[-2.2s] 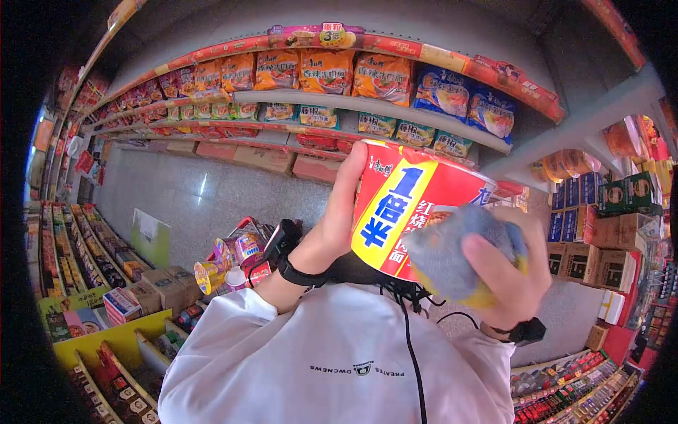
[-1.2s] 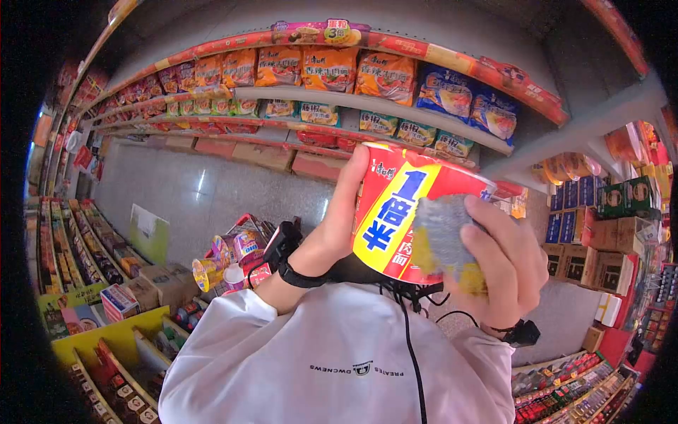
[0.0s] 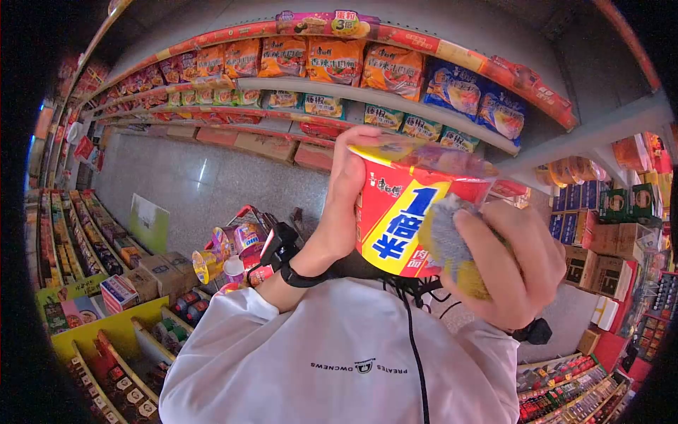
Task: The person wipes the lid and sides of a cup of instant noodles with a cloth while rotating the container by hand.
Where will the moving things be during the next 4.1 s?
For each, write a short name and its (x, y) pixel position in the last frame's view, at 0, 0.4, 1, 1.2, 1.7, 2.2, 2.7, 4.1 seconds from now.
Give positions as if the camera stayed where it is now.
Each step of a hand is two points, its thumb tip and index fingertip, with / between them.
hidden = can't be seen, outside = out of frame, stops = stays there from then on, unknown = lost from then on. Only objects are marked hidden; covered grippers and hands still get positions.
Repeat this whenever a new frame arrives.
red instant noodle cup: (415, 207) (428, 212) (427, 216) (424, 225) (424, 204) (419, 210) (403, 211) (280, 123)
gray and yellow cloth: (461, 244) (478, 247) (503, 245) (504, 250) (447, 276) (480, 258) (429, 240) (265, 101)
left hand: (345, 152)/(380, 131) (375, 171)/(390, 133) (355, 169)/(393, 134) (350, 157)/(399, 140) (349, 137)/(413, 137) (330, 139)/(407, 138) (319, 156)/(368, 138) (231, 78)/(289, 70)
right hand: (462, 263)/(473, 212) (468, 265)/(484, 212) (488, 260)/(510, 220) (491, 265)/(519, 225) (445, 285)/(445, 254) (470, 284)/(482, 229) (439, 262)/(423, 211) (277, 127)/(231, 95)

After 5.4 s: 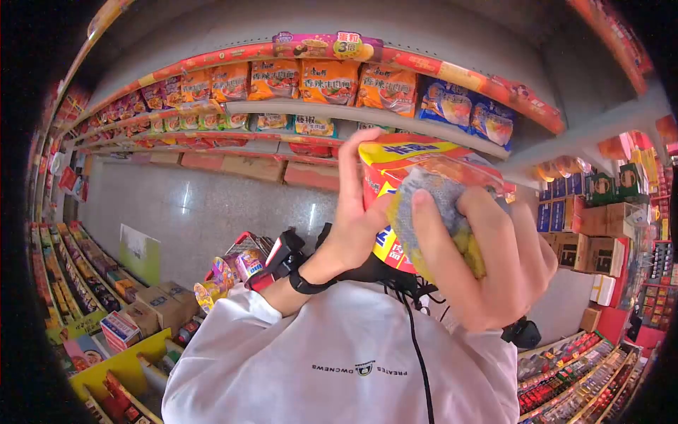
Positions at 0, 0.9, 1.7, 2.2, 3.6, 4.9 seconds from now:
red instant noodle cup: (424, 196) (441, 241) (441, 225) (443, 242) (453, 254) (452, 248)
gray and yellow cloth: (434, 223) (484, 288) (493, 303) (497, 305) (498, 274) (486, 284)
left hand: (402, 197)/(377, 128) (373, 185)/(416, 163) (369, 188)/(431, 181) (375, 205)/(436, 196) (410, 208)/(429, 175) (411, 206)/(424, 172)
right hand: (450, 238)/(428, 196) (473, 297)/(488, 271) (487, 301)/(488, 292) (485, 322)/(492, 295) (493, 284)/(499, 257) (482, 293)/(478, 284)

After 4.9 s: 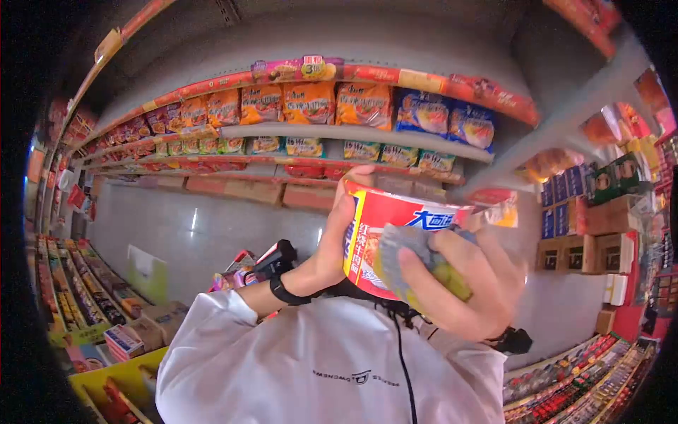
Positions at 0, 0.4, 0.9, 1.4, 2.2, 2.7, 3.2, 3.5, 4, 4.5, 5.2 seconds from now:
red instant noodle cup: (400, 238) (400, 244) (386, 239) (407, 217) (407, 232) (413, 226) (401, 228) (405, 247) (400, 242) (384, 242) (402, 240)
gray and yellow cloth: (422, 265) (430, 253) (473, 256) (424, 271) (452, 226) (395, 265) (449, 285) (460, 260) (450, 254) (491, 252) (489, 251)
left hand: (344, 194)/(372, 169) (345, 208)/(367, 175) (314, 176)/(371, 167) (339, 167)/(407, 176) (353, 181)/(387, 164) (378, 190)/(380, 160) (336, 168)/(388, 164) (342, 183)/(387, 164) (335, 195)/(378, 166) (322, 168)/(383, 164) (333, 170)/(387, 159)
right hand: (426, 279)/(404, 261) (431, 277)/(425, 237) (456, 274)/(469, 234) (425, 287)/(423, 257) (446, 254)/(446, 205) (399, 277)/(391, 255) (452, 294)/(441, 272) (456, 282)/(454, 249) (452, 280)/(452, 236) (476, 269)/(492, 228) (471, 272)/(488, 229)

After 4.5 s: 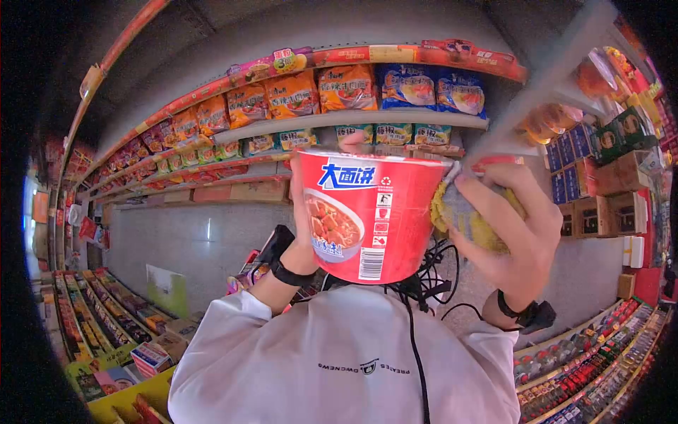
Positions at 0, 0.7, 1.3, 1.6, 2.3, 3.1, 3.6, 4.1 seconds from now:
red instant noodle cup: (369, 217) (384, 213) (389, 200) (388, 196) (387, 190) (385, 200) (387, 199) (392, 187)
gray and yellow cloth: (477, 212) (469, 210) (441, 201) (413, 213) (435, 246) (392, 220) (400, 202) (417, 255)
left hand: (293, 152)/(359, 140) (299, 151)/(360, 134) (321, 159)/(350, 130) (338, 158)/(348, 132) (315, 141)/(374, 141) (329, 155)/(355, 141) (362, 169)/(351, 141) (320, 151)/(363, 143)
right hand: (465, 233)/(470, 183) (456, 237)/(461, 183) (440, 231)/(431, 177) (419, 232)/(399, 194) (439, 259)/(422, 230) (409, 239)/(386, 205) (413, 219)/(400, 187) (428, 264)/(412, 241)

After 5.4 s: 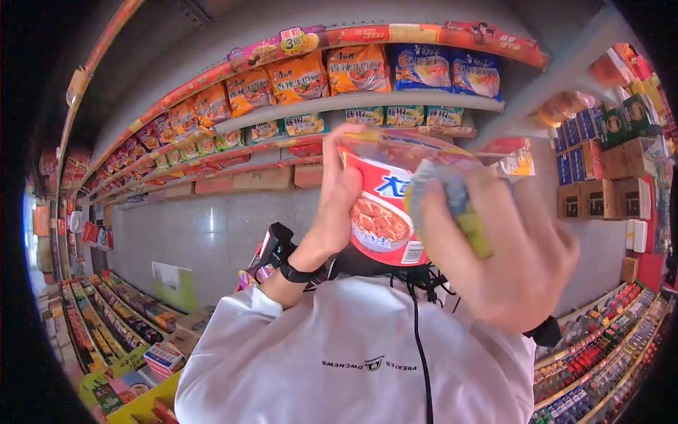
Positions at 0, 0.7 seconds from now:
red instant noodle cup: (400, 199) (332, 191)
gray and yellow cloth: (445, 210) (412, 202)
left hand: (352, 165)/(357, 126) (274, 107)/(341, 112)
right hand: (459, 228)/(441, 194) (411, 233)/(406, 168)

